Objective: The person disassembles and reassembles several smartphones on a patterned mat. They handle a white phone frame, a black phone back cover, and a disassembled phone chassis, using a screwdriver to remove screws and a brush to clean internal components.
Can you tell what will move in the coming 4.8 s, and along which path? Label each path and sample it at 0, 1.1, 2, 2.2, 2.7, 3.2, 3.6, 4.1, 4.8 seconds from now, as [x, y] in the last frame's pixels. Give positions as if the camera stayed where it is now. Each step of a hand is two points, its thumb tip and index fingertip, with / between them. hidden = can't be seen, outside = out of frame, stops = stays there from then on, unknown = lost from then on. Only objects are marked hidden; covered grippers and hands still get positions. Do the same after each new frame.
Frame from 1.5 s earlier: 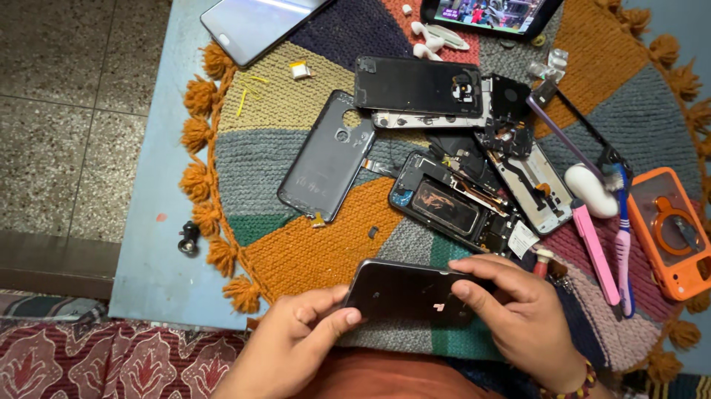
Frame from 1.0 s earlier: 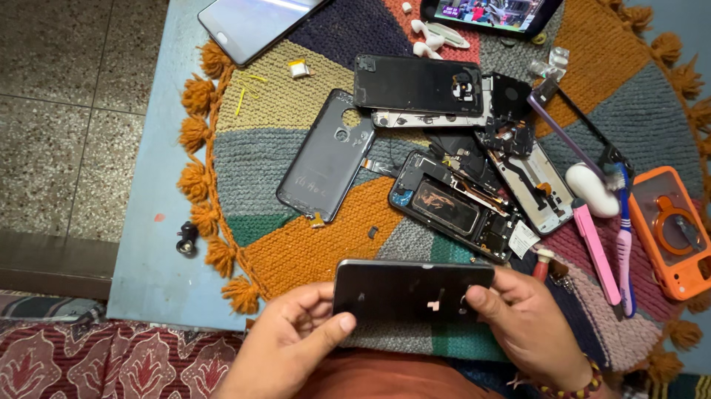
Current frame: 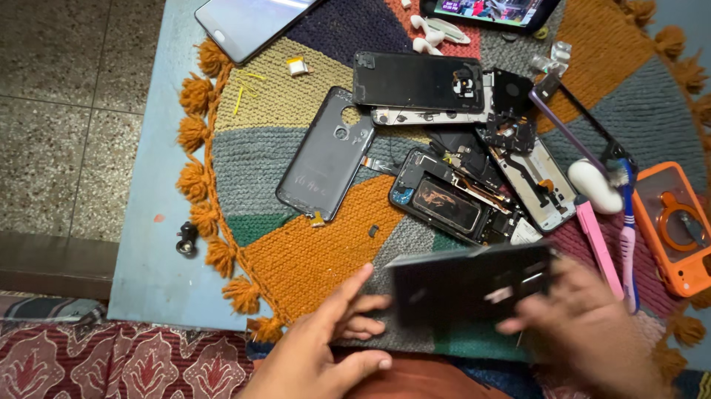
black smartphone: [471, 286] [634, 105] stops
open black phone chassis: [454, 203] [454, 203] [462, 205] [462, 233] [418, 307] stops
left hand: [380, 364]/[366, 267] [381, 352]/[376, 285] [377, 355]/[377, 301] [371, 347]/[357, 277] [362, 330]/[348, 274] [387, 299]/[379, 275] [387, 299]/[378, 278] [404, 354]/[375, 283] [405, 354]/[376, 285]
right hand: [525, 300]/[518, 274] [635, 165]/[647, 157] [481, 246]/[492, 234] [484, 271]/[499, 264] [452, 347]/[453, 336] [449, 348]/[446, 332] [449, 346]/[446, 331] [447, 346]/[446, 331] [409, 325]/[410, 281]

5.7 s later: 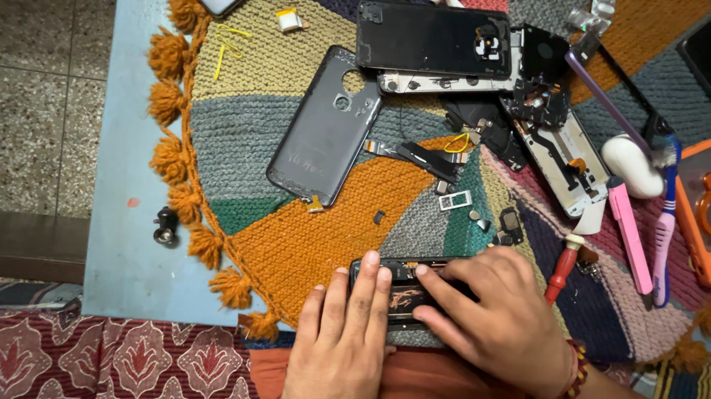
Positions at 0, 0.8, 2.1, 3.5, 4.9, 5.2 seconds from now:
left hand: [380, 324]/[376, 269] [373, 323]/[375, 270] [370, 321]/[373, 269] [387, 348]/[372, 278] [345, 263]/[329, 224] [323, 219]/[298, 179]
right hand: [419, 316]/[422, 272] [458, 306]/[468, 274] [454, 299]/[466, 267] [453, 294]/[463, 264] stops

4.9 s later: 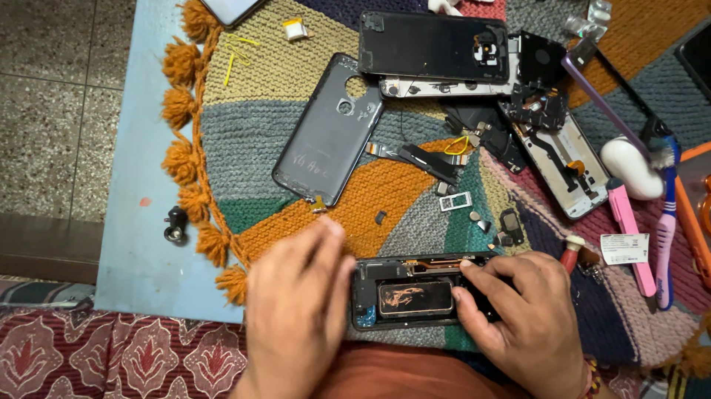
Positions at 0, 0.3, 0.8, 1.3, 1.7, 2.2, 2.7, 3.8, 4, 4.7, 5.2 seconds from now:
open black phone chassis: [425, 292] [425, 291] [424, 290] [427, 289] [427, 289] [427, 289] [427, 289] [416, 286] [404, 284] stops
small yellow flex cable component: [318, 204] [312, 205] [303, 207] [363, 270] [416, 313] [432, 311] [437, 344] [546, 319] [520, 308] [444, 357] [444, 363]
left hand: [349, 264]/[333, 226] [327, 221]/[303, 182] [304, 226]/[281, 184] [343, 268]/[332, 225] [392, 310]/[391, 271] [393, 310]/[395, 273] [414, 344]/[404, 277] [385, 333]/[377, 283] [374, 333]/[366, 280] [431, 367]/[426, 344] [436, 383]/[434, 360]
right hand: [457, 295]/[466, 267] [456, 295]/[466, 267] [456, 294]/[464, 268] [462, 300]/[473, 274] [436, 329]/[449, 294] [438, 322]/[445, 302] [443, 344]/[447, 338] [551, 324]/[563, 315] [522, 320]/[534, 309] [445, 366]/[461, 358] [445, 376]/[459, 364]

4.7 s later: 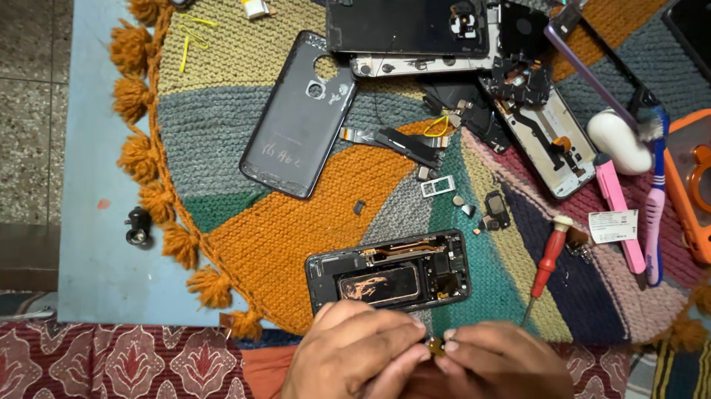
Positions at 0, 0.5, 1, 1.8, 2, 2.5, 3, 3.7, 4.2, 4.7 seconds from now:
small yellow flex cable component: [435, 346] [436, 353] [436, 355] [439, 353] [441, 354] [441, 356] [484, 312] [462, 337] [455, 334] [451, 332]
left hand: [422, 358]/[416, 336] [427, 374]/[425, 350] [423, 366]/[421, 348] [419, 366]/[424, 353] [424, 360]/[425, 345] [426, 358]/[425, 332] [380, 317]/[377, 276] [443, 371]/[448, 353] [443, 349]/[437, 332] [437, 342]/[429, 328]
right hand: [437, 355]/[453, 346] [438, 366]/[451, 353] [435, 363]/[449, 352] [442, 360]/[448, 354] [446, 369]/[457, 349] [457, 380]/[460, 351] [483, 329]/[495, 323] [470, 349]/[478, 342] [461, 343]/[495, 321] [463, 338]/[491, 319]

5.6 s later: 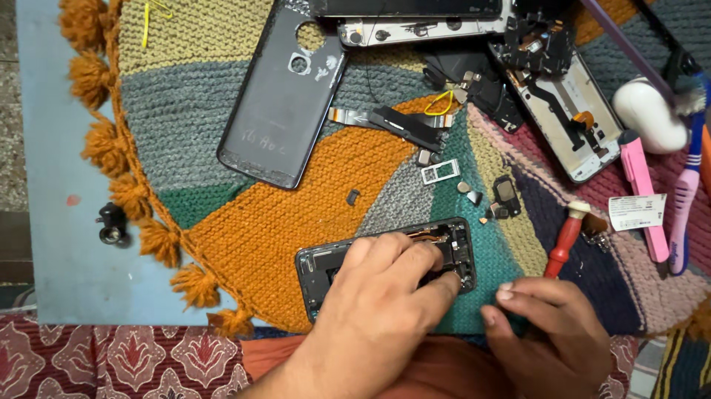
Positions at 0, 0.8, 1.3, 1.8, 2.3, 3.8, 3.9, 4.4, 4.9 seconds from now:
small yellow flex cable component: [459, 277] [455, 275] [457, 277] [458, 276] [463, 286] [475, 320] [467, 317] [440, 302] [438, 303]
left hand: [440, 299]/[454, 277] [432, 310]/[441, 271] [436, 306]/[443, 260] [430, 310]/[441, 268] [446, 313]/[443, 272] [428, 343]/[461, 322] [436, 330]/[464, 308] [414, 327]/[435, 299] [437, 324]/[429, 310]
right hand: [480, 305]/[504, 296] [475, 298]/[495, 287] [465, 295]/[482, 278] [470, 284]/[477, 274] [478, 287]/[489, 281] [470, 346]/[481, 328] [466, 339]/[475, 324] [472, 306]/[487, 295] [464, 316]/[469, 308]

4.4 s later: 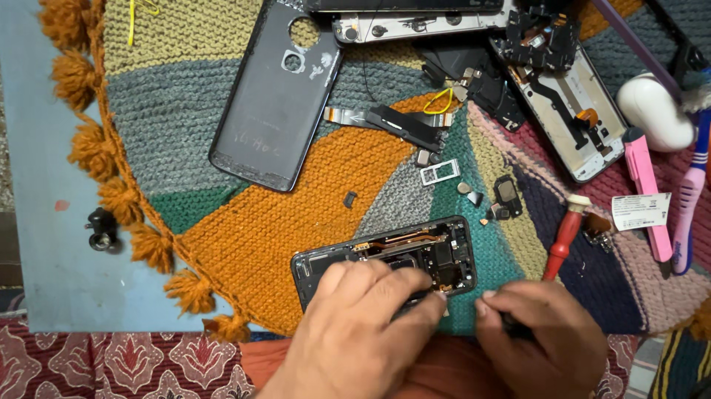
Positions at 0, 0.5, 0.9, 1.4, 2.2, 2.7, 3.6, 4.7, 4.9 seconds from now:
small yellow flex cable component: [443, 304] [441, 304] [457, 314] [470, 290] [462, 290] [457, 270] hidden hidden hidden
left hand: [418, 329]/[438, 300] [441, 325]/[432, 311] [446, 336]/[442, 319] [456, 341]/[463, 295] [454, 313]/[452, 296] [449, 301]/[459, 280] [449, 311]/[463, 270] [448, 301]/[465, 259] [444, 302]/[467, 263]
right hand: [476, 305]/[491, 295] [468, 316]/[473, 308] [467, 324]/[482, 308] [479, 309]/[479, 290] [482, 296]/[480, 280] [492, 281]/[491, 262] [487, 283]/[486, 261] [486, 273]/[483, 253] [485, 266]/[481, 247]

